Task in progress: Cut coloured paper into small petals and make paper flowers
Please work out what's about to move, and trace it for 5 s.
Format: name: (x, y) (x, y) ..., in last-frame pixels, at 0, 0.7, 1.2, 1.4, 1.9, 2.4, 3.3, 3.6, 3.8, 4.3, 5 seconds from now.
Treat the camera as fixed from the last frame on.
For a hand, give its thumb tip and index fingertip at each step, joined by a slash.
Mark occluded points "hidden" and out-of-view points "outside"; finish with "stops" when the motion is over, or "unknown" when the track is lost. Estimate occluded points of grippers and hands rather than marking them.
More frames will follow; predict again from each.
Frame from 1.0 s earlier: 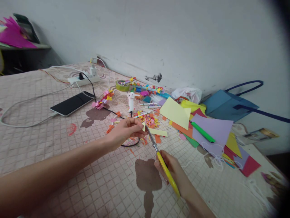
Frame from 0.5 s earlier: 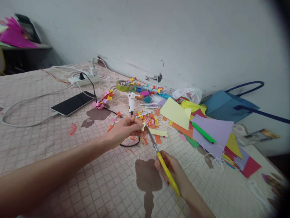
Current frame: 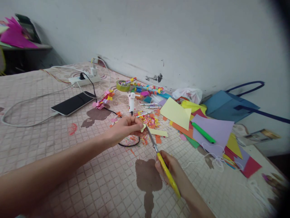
yellow-handled scissors: (161, 159) (161, 159) (160, 158) (160, 158) (165, 149) (168, 143) (167, 142) stops
small pale yellow paper petal cutout: (143, 128) (143, 127) (142, 126) (142, 125) (146, 135) (150, 153) stops
left hand: (146, 126)/(143, 128) (146, 125)/(142, 127) (144, 123)/(141, 126) (144, 123)/(140, 126) (148, 133)/(144, 135) (154, 152)/(149, 155) (154, 153)/(147, 156) (154, 153)/(148, 154) (156, 158)/(150, 154) (155, 153)/(151, 150) (153, 154)/(150, 149)
right hand: (152, 162)/(158, 167) (153, 161)/(158, 167) (154, 161)/(159, 168) (154, 159)/(159, 168) (155, 155)/(159, 158) (155, 150)/(159, 150) (154, 150)/(157, 151) (153, 151)/(157, 151) (152, 151)/(156, 150) (155, 152)/(159, 150) (153, 153)/(158, 151)

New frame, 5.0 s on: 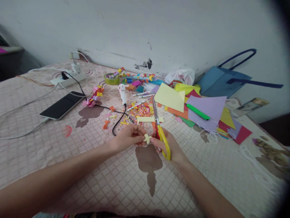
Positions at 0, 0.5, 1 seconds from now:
yellow-handled scissors: (159, 128) (156, 130) (154, 132)
left hand: (149, 139)/(146, 136) (119, 120)/(119, 120) (111, 114)/(112, 116)

